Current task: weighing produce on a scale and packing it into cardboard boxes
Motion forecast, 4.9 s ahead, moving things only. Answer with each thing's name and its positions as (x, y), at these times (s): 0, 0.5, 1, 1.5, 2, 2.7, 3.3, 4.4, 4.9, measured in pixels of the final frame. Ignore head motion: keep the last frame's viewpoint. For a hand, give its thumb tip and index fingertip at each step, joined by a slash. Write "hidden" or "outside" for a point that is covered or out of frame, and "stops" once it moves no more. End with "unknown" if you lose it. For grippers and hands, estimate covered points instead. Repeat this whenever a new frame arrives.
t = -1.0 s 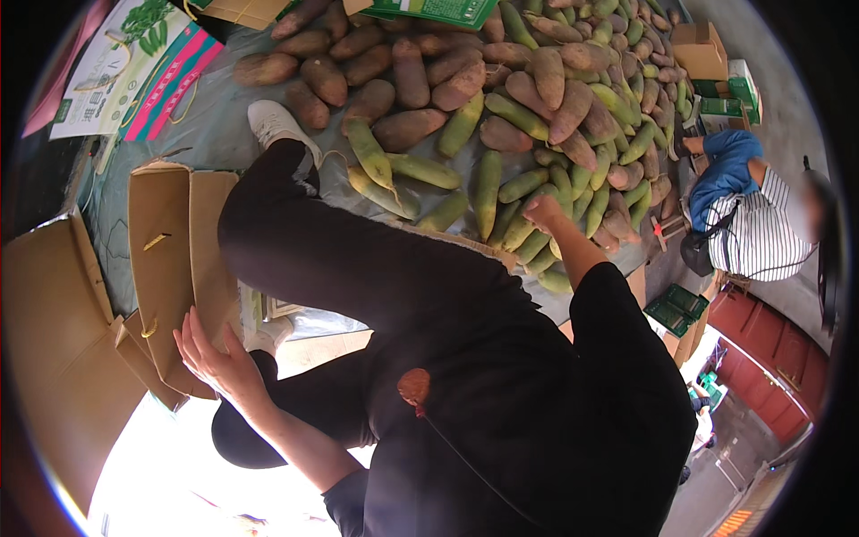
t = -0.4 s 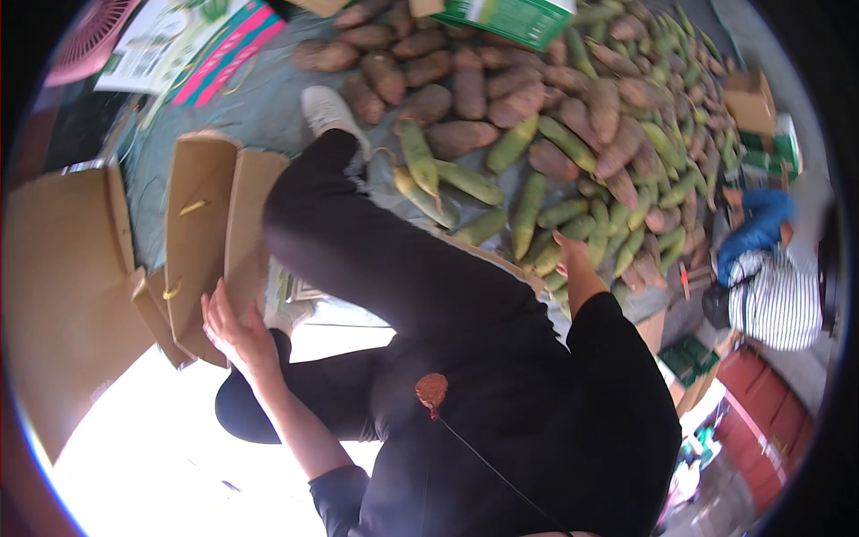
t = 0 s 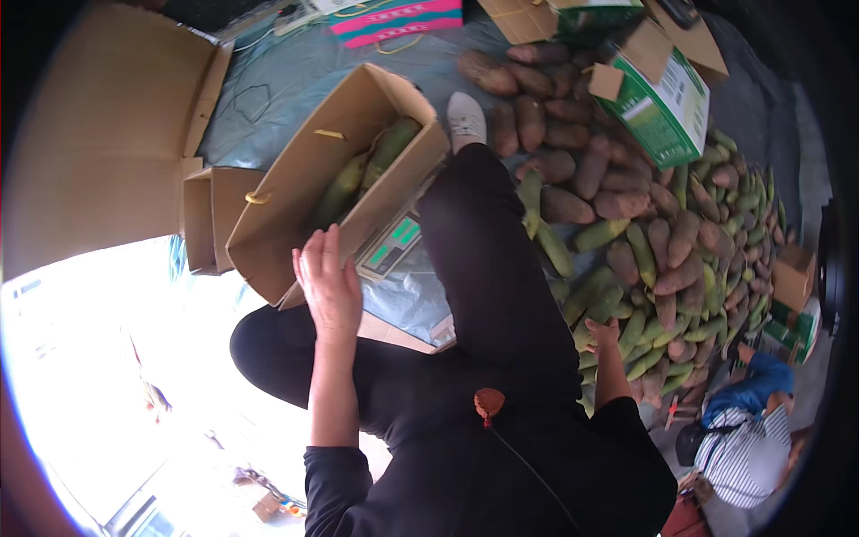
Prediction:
green radish: (599, 310) (556, 95) (296, 229) (343, 198) stops
green radish with long root: (532, 199) (532, 199) (532, 199) (532, 199) (532, 199) (553, 194) (371, 119) (374, 150) (374, 150)
green radish: (553, 248) (553, 248) (553, 248) (553, 248) hidden hidden hidden (542, 228) (581, 188)
left hand: (347, 262)/(333, 227) (373, 265)/(363, 244) (370, 262)/(359, 242) (363, 254)/(356, 232) (341, 249)/(336, 226) (350, 250)/(343, 228) (336, 250)/(326, 231) (335, 256)/(327, 239) (342, 265)/(337, 252)
right hand: (587, 321)/(602, 316) (562, 143)/(557, 78) (320, 214)/(288, 195) (589, 149)/(592, 127) (542, 229)/(559, 222) (559, 194)/(556, 196) (371, 118)/(358, 123) (550, 256)/(563, 235) (584, 225)/(598, 194)

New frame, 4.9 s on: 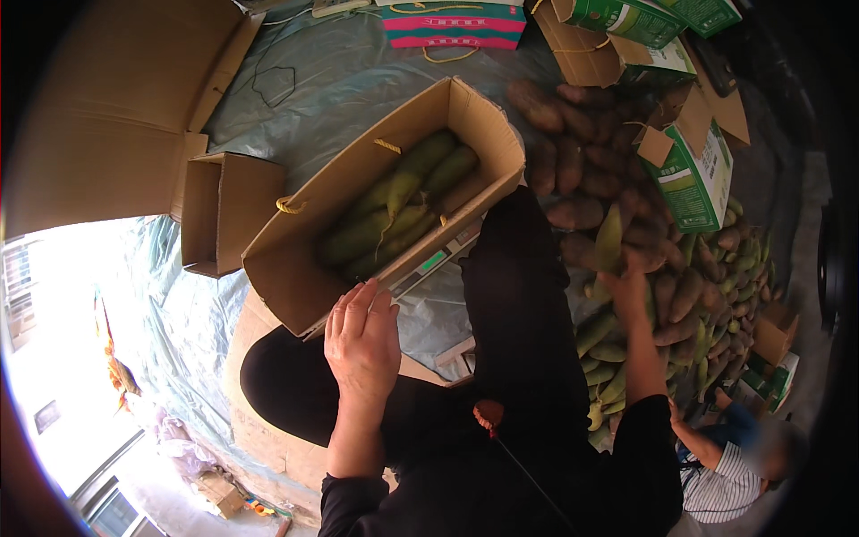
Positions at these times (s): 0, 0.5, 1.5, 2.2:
green radish: (608, 243) (326, 167) hidden hidden
left hand: (386, 306)/(384, 292) (373, 301)/(371, 285) (355, 263)/(348, 243) (352, 271)/(342, 249)
right hand: (602, 276)/(618, 249) (405, 175)/(392, 128) (592, 383)/(597, 379) (591, 358)/(592, 343)

